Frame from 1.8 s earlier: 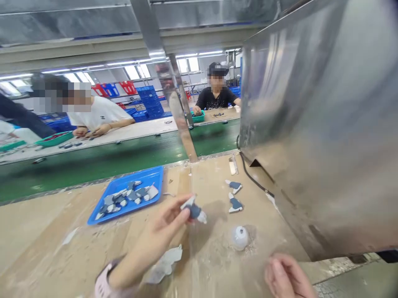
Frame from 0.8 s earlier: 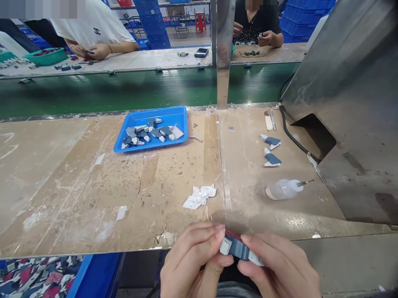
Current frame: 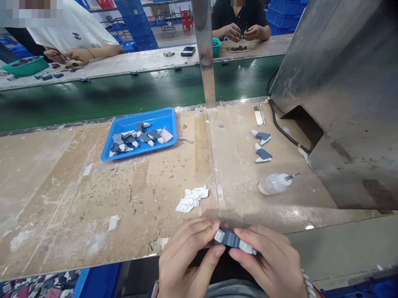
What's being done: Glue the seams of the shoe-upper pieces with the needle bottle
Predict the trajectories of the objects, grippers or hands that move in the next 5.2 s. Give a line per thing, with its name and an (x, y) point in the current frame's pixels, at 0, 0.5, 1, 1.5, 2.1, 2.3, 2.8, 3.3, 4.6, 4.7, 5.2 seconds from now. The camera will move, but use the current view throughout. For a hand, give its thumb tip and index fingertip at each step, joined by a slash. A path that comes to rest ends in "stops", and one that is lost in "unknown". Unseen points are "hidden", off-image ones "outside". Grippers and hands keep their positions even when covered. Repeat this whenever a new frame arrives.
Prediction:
blue-grey and white shoe piece: (234, 240) (233, 243) (237, 250) (231, 243) (232, 231) (231, 223) (229, 206) (231, 203) (236, 210) stops
translucent needle glue bottle: (275, 184) (275, 184) (275, 184) (275, 184) (275, 184) (275, 184) (291, 194) (292, 196) (292, 218) stops
left hand: (218, 243)/(222, 233) (216, 240)/(218, 228) (218, 245)/(226, 236) (221, 234)/(228, 228) (231, 222)/(244, 224) (243, 227)/(246, 217) (229, 215)/(226, 202) (220, 220)/(232, 212) (227, 226)/(239, 223) stops
right hand: (237, 248)/(233, 239) (232, 247)/(228, 231) (233, 252)/(228, 237) (235, 249)/(232, 232) (274, 206)/(291, 183) (258, 195)/(272, 171) (274, 203)/(286, 187) (289, 209)/(290, 185) (287, 225)/(283, 209) (286, 225)/(282, 209) (288, 222)/(279, 207)

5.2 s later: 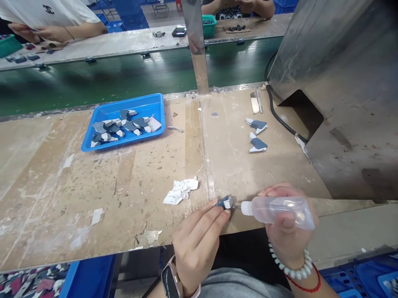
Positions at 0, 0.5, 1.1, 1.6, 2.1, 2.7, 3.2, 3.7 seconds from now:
blue-grey and white shoe piece: (225, 203) (235, 216) (238, 213) (237, 208) (237, 208) (237, 211) (224, 216) (225, 272)
translucent needle glue bottle: (280, 211) (306, 206) (309, 205) (305, 207) (299, 213) (312, 209) (288, 185) (271, 181)
left hand: (216, 218)/(229, 216) (225, 233)/(237, 234) (236, 227)/(240, 219) (233, 211)/(236, 214) (231, 208)/(235, 216) (230, 217)/(237, 214) (214, 223)/(224, 211) outside/(220, 252)
right hand: (279, 216)/(270, 200) (315, 201)/(296, 195) (307, 201)/(294, 197) (293, 201)/(286, 199) (280, 208)/(277, 204) (305, 205)/(301, 195) (300, 181)/(298, 177) (291, 217)/(294, 207)

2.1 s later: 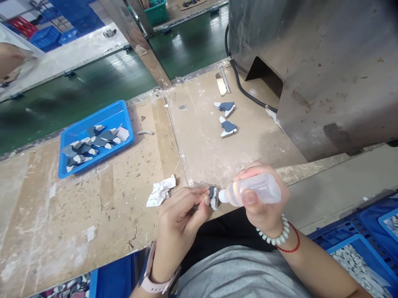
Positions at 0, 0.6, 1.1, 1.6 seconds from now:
blue-grey and white shoe piece: (213, 197) (214, 199) (199, 208) (182, 263)
translucent needle glue bottle: (252, 191) (262, 185) (247, 165) (236, 164)
left hand: (207, 198)/(212, 204) (208, 206)/(214, 203) (191, 216)/(198, 204) outside/(182, 245)
right hand: (237, 190)/(241, 186) (260, 181)/(261, 171) (257, 158)/(262, 153) (254, 194)/(258, 184)

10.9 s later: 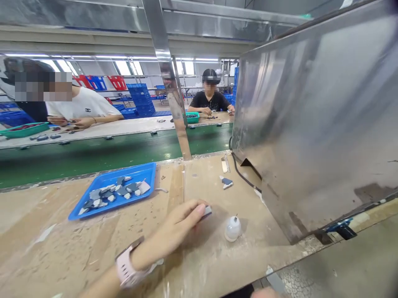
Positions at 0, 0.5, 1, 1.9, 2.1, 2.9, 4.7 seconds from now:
blue-grey and white shoe piece: (205, 213) outside outside outside (196, 289) (206, 278) (206, 286)
translucent needle glue bottle: (233, 228) (233, 228) (233, 228) (233, 228) (233, 228) hidden (233, 262)
left hand: (205, 209)/(211, 215) outside/(200, 285) outside outside outside/(200, 282) (199, 292)/(204, 286) outside

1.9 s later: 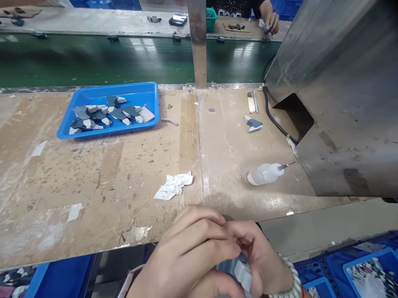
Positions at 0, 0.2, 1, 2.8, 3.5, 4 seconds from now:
blue-grey and white shoe piece: (236, 271) (220, 223) (225, 211) (225, 217) (226, 214) (235, 215)
translucent needle glue bottle: (266, 174) (266, 174) hidden (283, 215) (301, 202) (303, 204)
left hand: (250, 294)/(239, 253) (232, 234)/(224, 218) (217, 221)/(225, 219) (218, 227)/(224, 227) (214, 233)/(226, 236) (233, 222)/(237, 217)
right hand: outside/(226, 262) (266, 222)/(255, 210) unknown

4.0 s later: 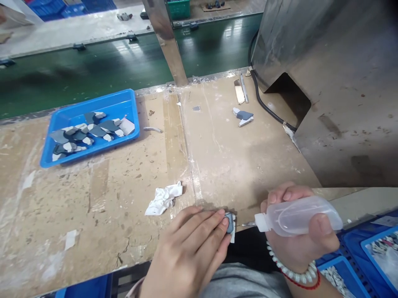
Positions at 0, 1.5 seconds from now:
blue-grey and white shoe piece: (229, 225) (228, 215)
translucent needle glue bottle: (300, 217) (287, 217)
left hand: (228, 234)/(232, 227) (221, 218)/(229, 218)
right hand: (314, 219)/(287, 205) (292, 229)/(275, 206)

